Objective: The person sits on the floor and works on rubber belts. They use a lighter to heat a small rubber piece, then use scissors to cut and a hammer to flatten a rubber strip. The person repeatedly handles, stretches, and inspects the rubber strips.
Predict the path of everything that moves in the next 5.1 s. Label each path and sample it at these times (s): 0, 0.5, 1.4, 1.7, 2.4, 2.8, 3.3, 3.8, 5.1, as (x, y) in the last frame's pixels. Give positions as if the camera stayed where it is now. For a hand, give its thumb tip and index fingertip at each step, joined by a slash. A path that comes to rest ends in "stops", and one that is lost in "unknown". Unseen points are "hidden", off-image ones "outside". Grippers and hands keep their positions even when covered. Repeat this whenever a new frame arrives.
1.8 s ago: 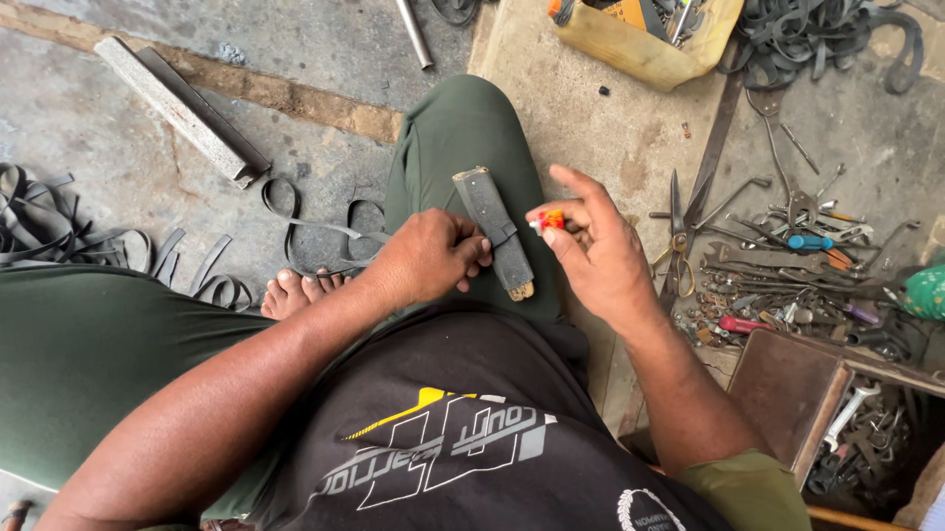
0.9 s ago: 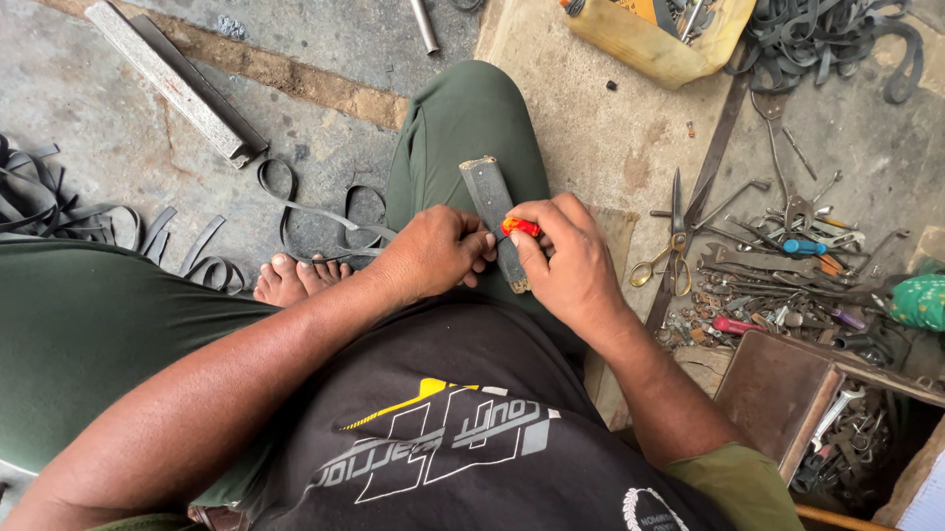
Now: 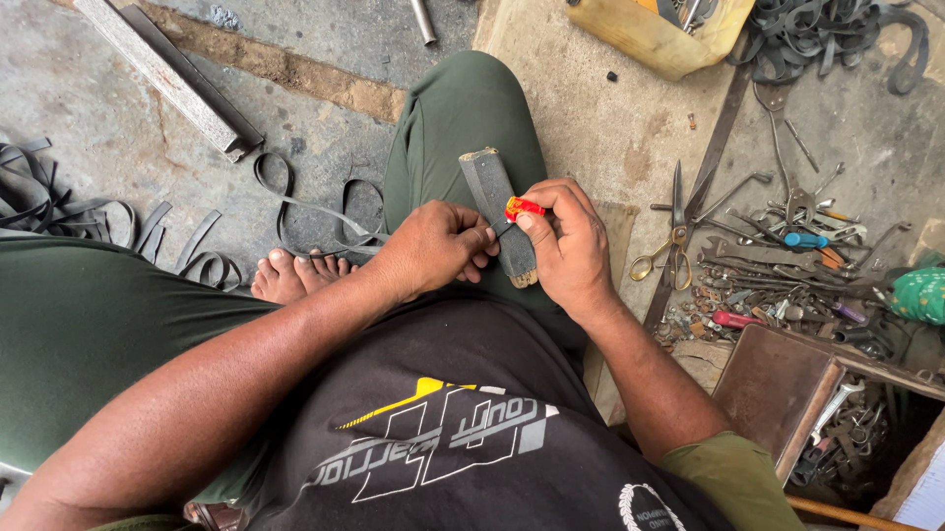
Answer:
small red and yellow glue tube: (523, 208) (522, 206) (525, 209) (525, 215) (516, 221) (526, 217) (569, 188) (610, 200) (610, 200)
right hand: (520, 211)/(526, 203) (519, 208)/(526, 202) (520, 214)/(532, 202) (521, 216)/(531, 208) (511, 221)/(525, 215) (526, 214)/(535, 209) (573, 189)/(583, 180) (514, 310)/(505, 238) (504, 304)/(503, 218)

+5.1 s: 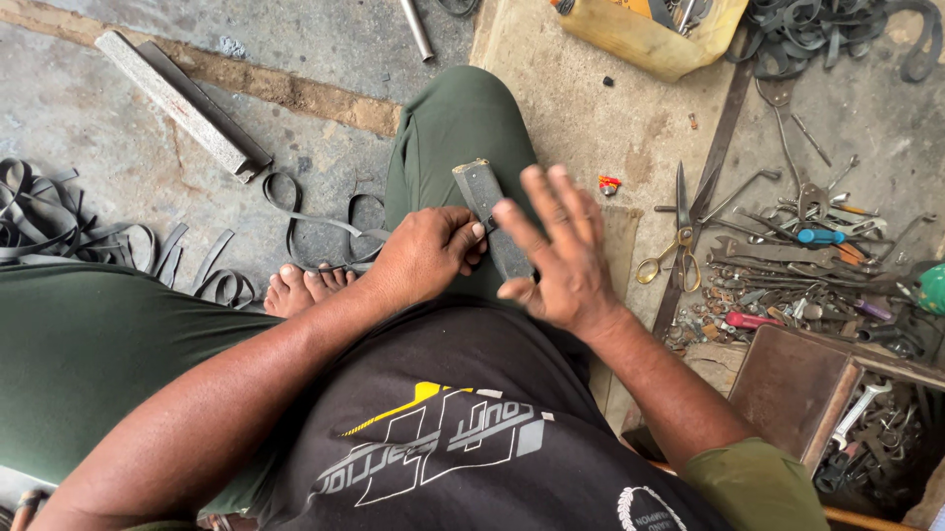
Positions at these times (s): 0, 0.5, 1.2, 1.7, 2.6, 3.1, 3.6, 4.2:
long black rubber strip: (489, 226) (486, 222) (485, 213) (483, 209) (481, 205) (480, 200) (482, 199) (476, 205)
left hand: (483, 226)/(475, 247) (483, 222)/(474, 243) (475, 217)/(471, 240) (472, 214)/(468, 235) (471, 206)/(463, 227) stops
right hand: (506, 289)/(502, 202) (501, 282)/(497, 201) (498, 262)/(497, 199) (496, 260)/(496, 192) (490, 260)/(490, 193) (492, 251)/(491, 188) (500, 240)/(511, 166) (484, 265)/(488, 184)

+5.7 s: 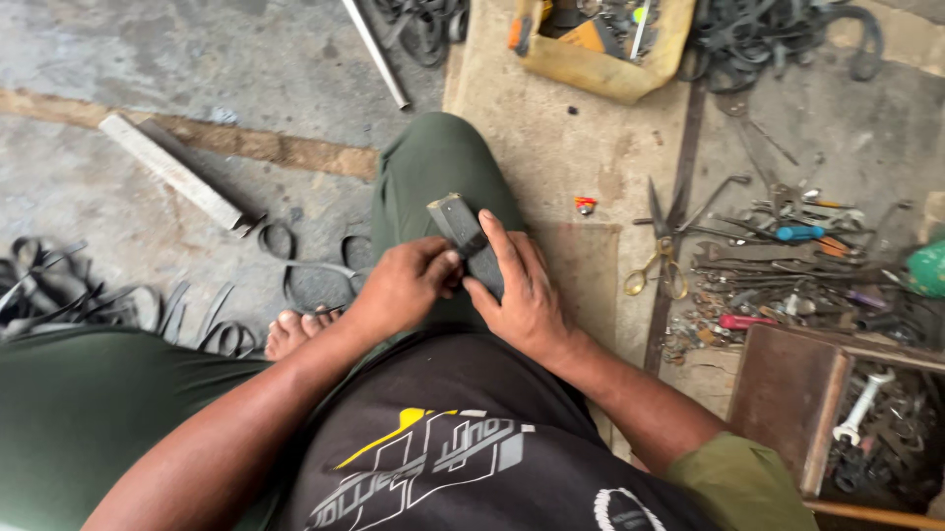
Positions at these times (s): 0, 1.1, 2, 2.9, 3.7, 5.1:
dark gray wrapped wooden block: (470, 246) (565, 305) stops
long black rubber strip: (468, 248) (271, 138) (255, 171) (312, 183) (239, 193) (268, 196)
left hand: (454, 252)/(452, 272) (250, 127)/(275, 127) (237, 162)/(274, 156) (289, 169)/(321, 160) (227, 190)/(254, 175) (265, 189)/(301, 180)
right hand: (472, 284)/(492, 211) (333, 277)/(298, 208) (347, 320)/(320, 231) (354, 295)/(354, 264) (337, 385)/(303, 267) (348, 338)/(324, 273)

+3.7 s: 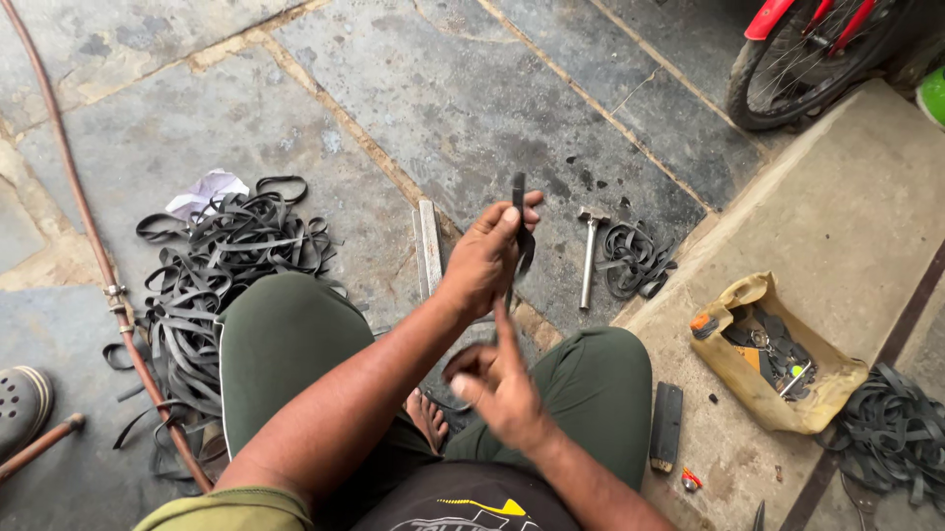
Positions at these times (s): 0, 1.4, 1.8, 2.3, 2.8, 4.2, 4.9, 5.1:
long black rubber strip: (521, 224) (523, 237) (518, 228) (534, 246) (523, 235) (520, 234) (534, 243) (533, 243)
left hand: (520, 219)/(535, 222) (528, 233)/(545, 243) (520, 229)/(535, 237) (527, 235)/(542, 245) (522, 235)/(541, 219) (519, 228)/(541, 223) (532, 240)/(553, 239) (532, 241)/(553, 241)
right hand: (463, 367)/(501, 285) (478, 351)/(508, 299) (467, 357)/(497, 296) (475, 350)/(516, 282) (477, 364)/(496, 309) (551, 331)/(555, 323) (558, 330)/(581, 351) (542, 338)/(560, 342)

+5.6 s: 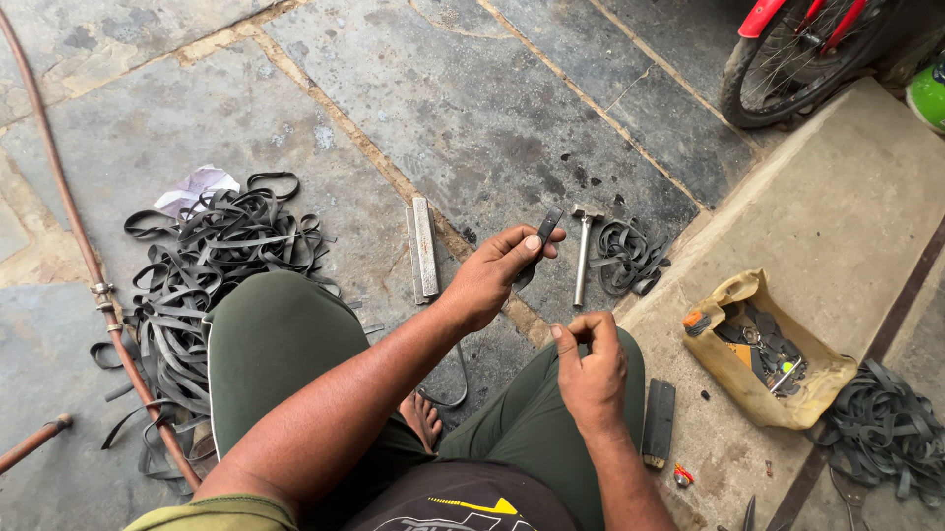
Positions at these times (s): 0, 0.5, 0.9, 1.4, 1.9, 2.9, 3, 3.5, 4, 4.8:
long black rubber strip: (540, 242) (541, 241) (543, 242) (544, 244) (538, 240) (532, 241) (517, 226) (526, 225) (536, 237) (548, 237)
left hand: (537, 241)/(554, 252) (537, 243)/(552, 257) (539, 246)/(556, 257) (540, 244)/(554, 260) (538, 239)/(556, 244) (527, 236)/(544, 247) (516, 221)/(533, 232) (524, 229)/(544, 232) (533, 239)/(549, 248) (541, 242)/(553, 259)
right hand: (558, 327)/(575, 335) (553, 331)/(558, 330) (546, 333)/(565, 341) (541, 333)/(552, 341) (528, 338)/(530, 308) (469, 359)/(510, 290) (455, 387)/(492, 307) (475, 382)/(469, 363) (503, 362)/(505, 350) (527, 342)/(543, 343)

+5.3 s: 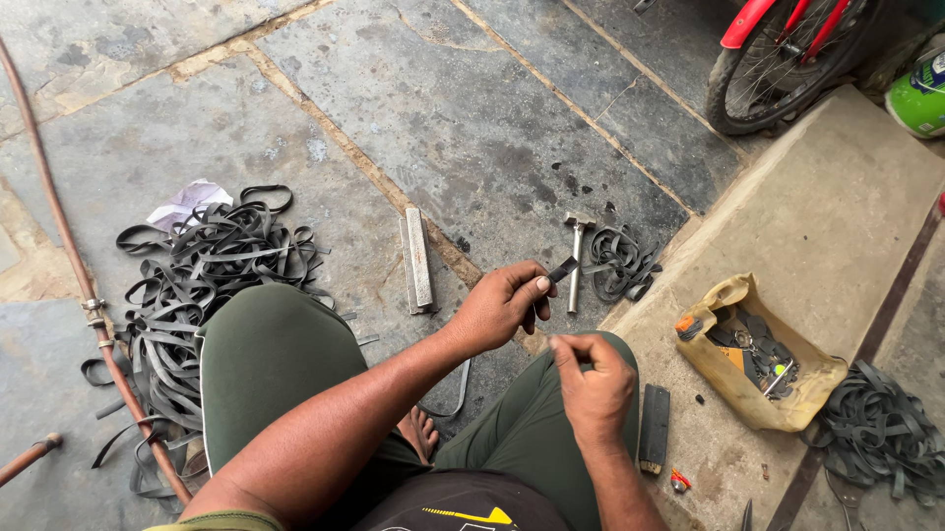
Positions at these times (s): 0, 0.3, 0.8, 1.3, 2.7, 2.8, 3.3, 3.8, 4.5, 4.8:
long black rubber strip: (555, 276) (557, 276) (556, 275) (556, 274) (556, 273) (555, 273) (555, 273) (558, 286) (572, 317) (578, 328)
left hand: (546, 281)/(549, 297) (547, 282)/(550, 298) (545, 281)/(550, 298) (545, 280)/(549, 298) (546, 278)/(548, 296) (546, 278)/(548, 295) (545, 277)/(548, 297) (547, 289)/(550, 311) (555, 318)/(549, 315) (554, 329)/(552, 318)
right hand: (558, 342)/(563, 345) (552, 342)/(570, 361) (553, 337)/(561, 353) (533, 344)/(551, 358) (539, 336)/(549, 346) (546, 330)/(560, 355) (536, 335)/(537, 331) (586, 311)/(580, 290) (565, 332)/(564, 309) (571, 340)/(573, 320)

